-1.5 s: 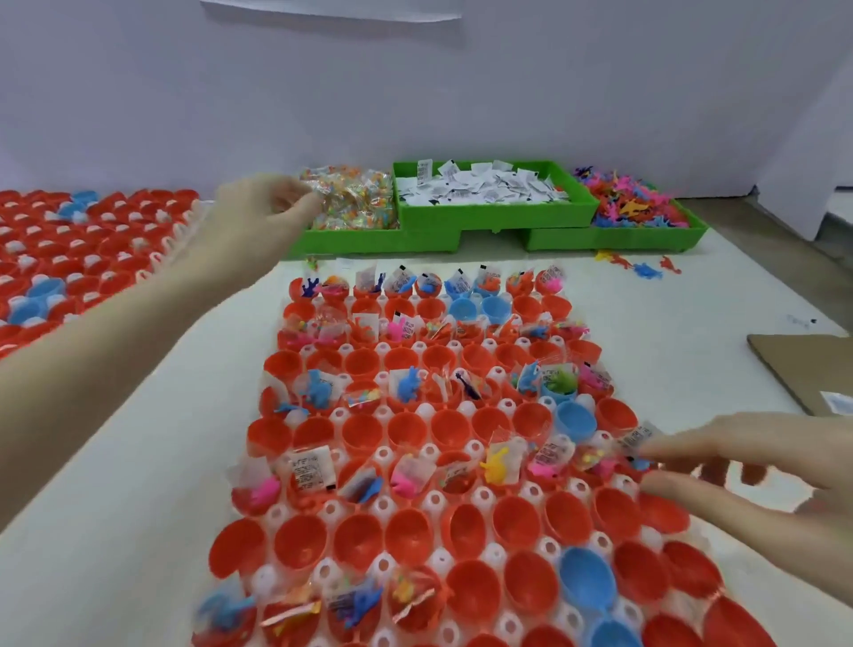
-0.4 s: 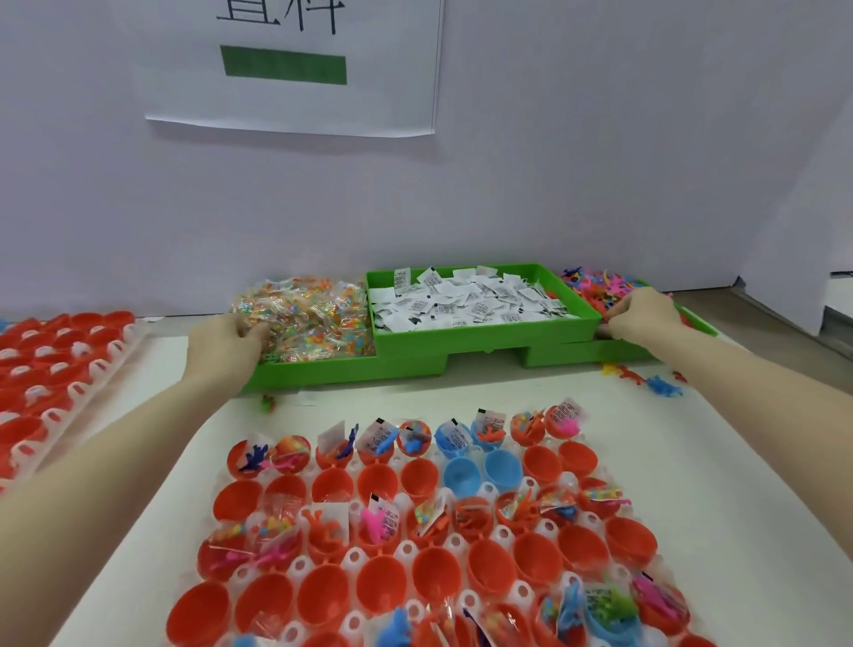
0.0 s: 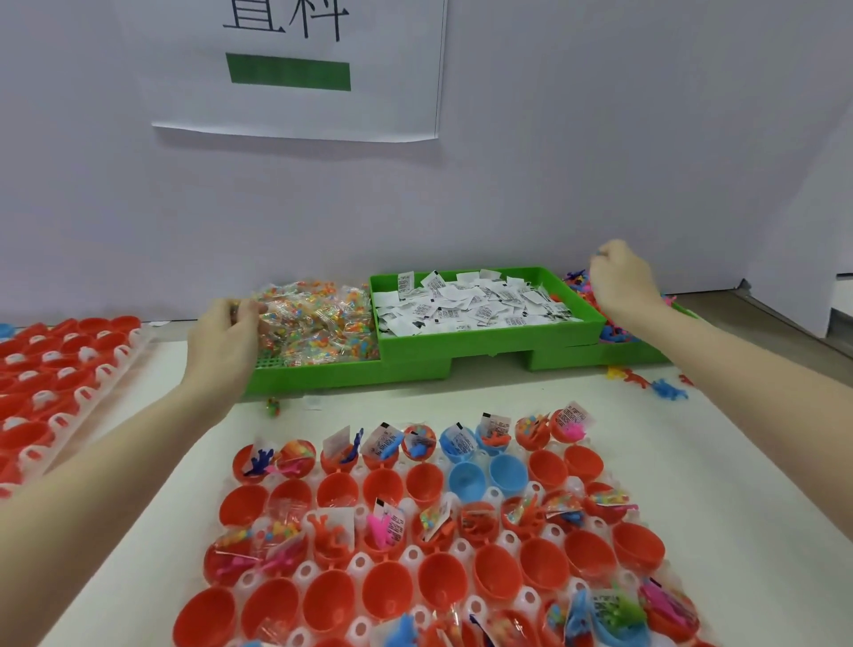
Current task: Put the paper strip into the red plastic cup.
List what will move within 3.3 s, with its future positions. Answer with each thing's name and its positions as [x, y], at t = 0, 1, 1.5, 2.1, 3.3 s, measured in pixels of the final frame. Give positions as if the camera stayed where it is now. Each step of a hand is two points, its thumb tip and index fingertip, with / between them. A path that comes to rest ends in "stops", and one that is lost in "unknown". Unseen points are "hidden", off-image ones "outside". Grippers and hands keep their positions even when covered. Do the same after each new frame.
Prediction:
blue toy figure: hidden hidden hidden [565, 284] outside
white paper strip: hidden [559, 296] [554, 268] [530, 308] outside
small clear candy packet: [253, 311] [266, 312] [324, 353] [307, 374] hidden
left hand: [245, 299]/[264, 304] [276, 305]/[306, 318] [330, 343]/[346, 355] [344, 366]/[361, 379] outside
right hand: [597, 258]/[590, 259] [555, 279]/[558, 282] [546, 244]/[557, 250] [515, 303]/[535, 305] outside

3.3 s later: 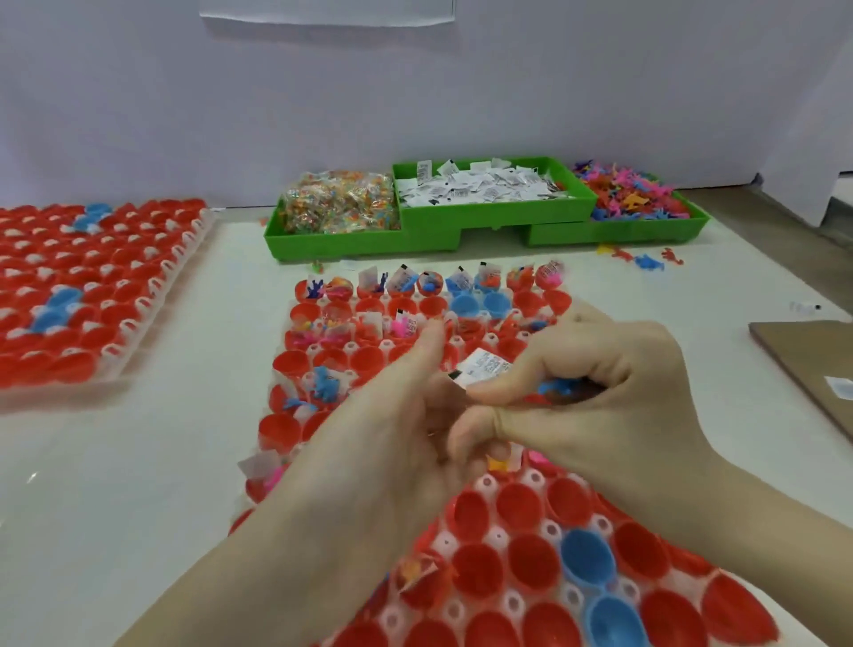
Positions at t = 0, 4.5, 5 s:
left hand: [466, 342]/[538, 402] [277, 243]/[282, 245] [328, 208]/[321, 238]
right hand: [442, 429]/[463, 403] [637, 265]/[642, 275] [602, 214]/[611, 206]

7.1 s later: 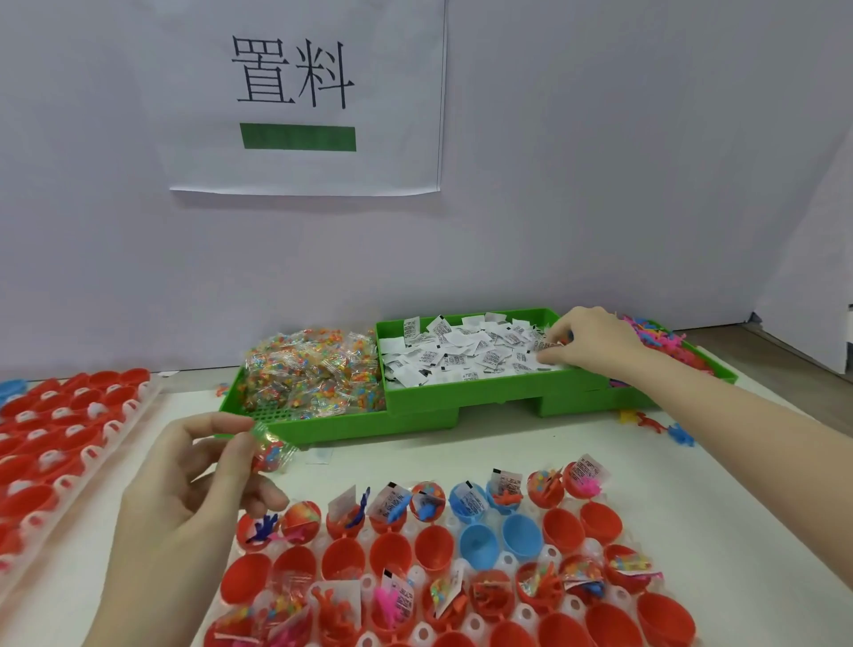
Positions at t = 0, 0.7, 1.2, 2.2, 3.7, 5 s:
white paper strip: [546, 354] [550, 565] hidden hidden hidden hidden
small clear candy packet: [271, 451] [493, 603] outside hidden hidden hidden
left hand: [240, 429]/[261, 429] [478, 599]/[516, 597] unknown
right hand: [530, 351]/[543, 352] [537, 642]/[556, 642] unknown

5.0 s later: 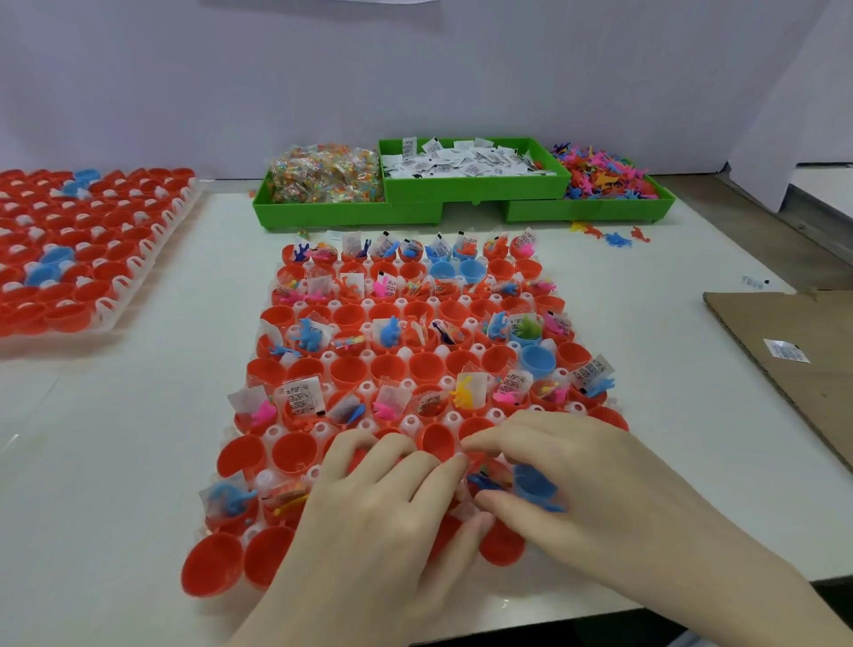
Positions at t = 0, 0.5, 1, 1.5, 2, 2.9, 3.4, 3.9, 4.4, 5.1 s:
orange-red toy figure: hidden hidden hidden hidden hidden hidden hidden [611, 357] [571, 326] [531, 348]
white paper strip: hidden hidden hidden hidden hidden [532, 159] [525, 244] [516, 346] [524, 340] [526, 368]
small clear candy packet: hidden hidden hidden hidden [278, 188] [363, 221] [426, 264] [505, 318] [511, 334] [520, 359]
right hand: [461, 493]/[438, 433] [581, 207]/[579, 216] [569, 192]/[579, 197] [590, 171]/[593, 171] [526, 149]/[534, 170] [516, 111]/[516, 122] unknown

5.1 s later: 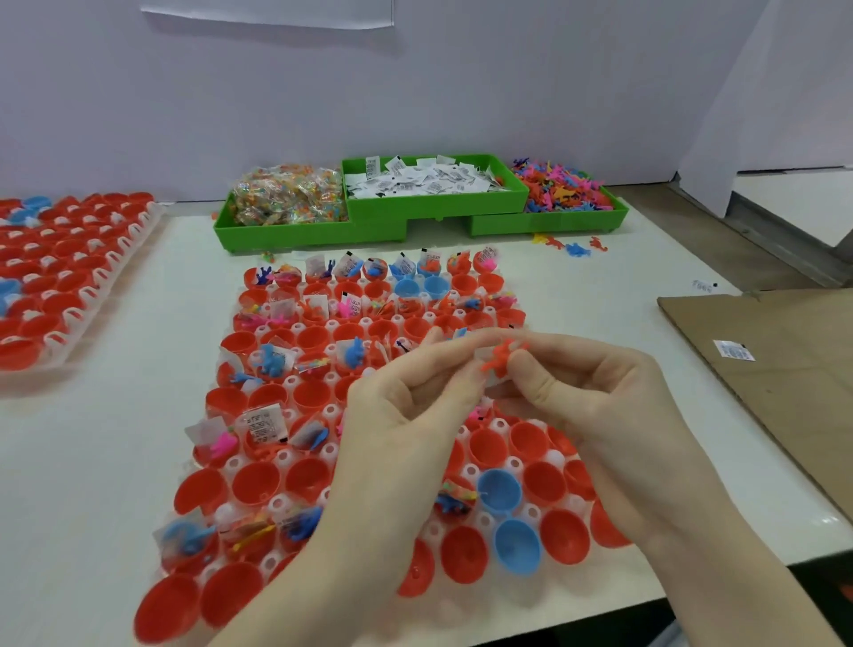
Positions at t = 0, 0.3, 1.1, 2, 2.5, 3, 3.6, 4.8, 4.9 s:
orange-red toy figure: [500, 359] [511, 452] [499, 485] [501, 490] stops
white paper strip: [496, 379] [505, 467] hidden hidden [500, 486] stops
small clear candy packet: [490, 371] [500, 461] [491, 493] [496, 493] stops
left hand: [494, 358]/[513, 308] [488, 478]/[494, 447] [502, 536]/[471, 513] [494, 531]/[468, 508] unknown
right hand: [507, 364]/[478, 334] [500, 458]/[493, 453] [491, 472]/[467, 473] [531, 576]/[507, 517] unknown

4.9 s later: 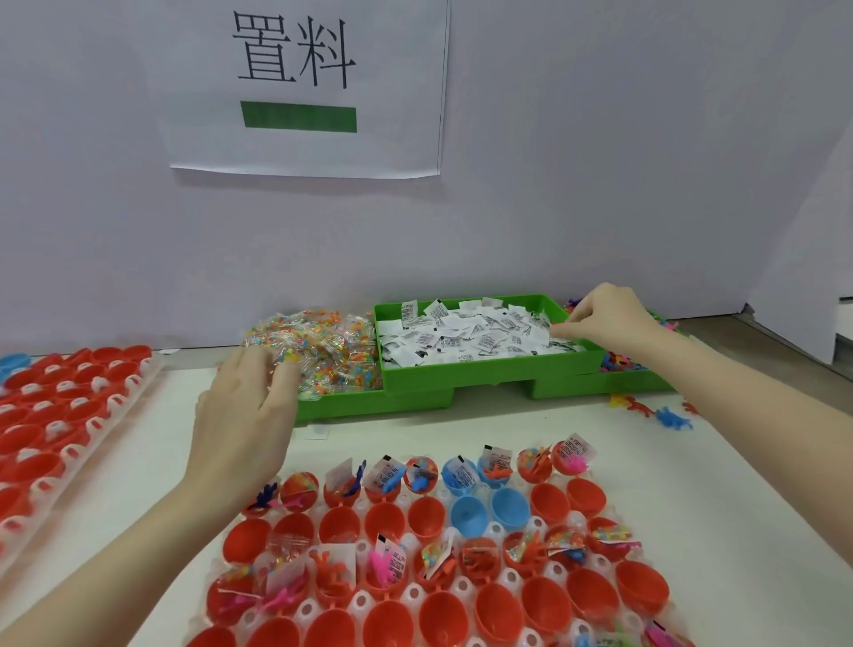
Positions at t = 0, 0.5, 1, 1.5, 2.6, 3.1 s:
white paper strip: hidden [568, 331] [538, 302] [528, 522] hidden hidden
small clear candy packet: [287, 358] [345, 387] [409, 407] [533, 561] hidden hidden
left hand: [291, 362]/[276, 392] [355, 384]/[341, 413] [403, 400]/[417, 418] [530, 509]/[570, 569] unknown
right hand: [542, 328]/[564, 338] [570, 322]/[571, 327] [547, 300]/[553, 304] [556, 543]/[535, 512] unknown

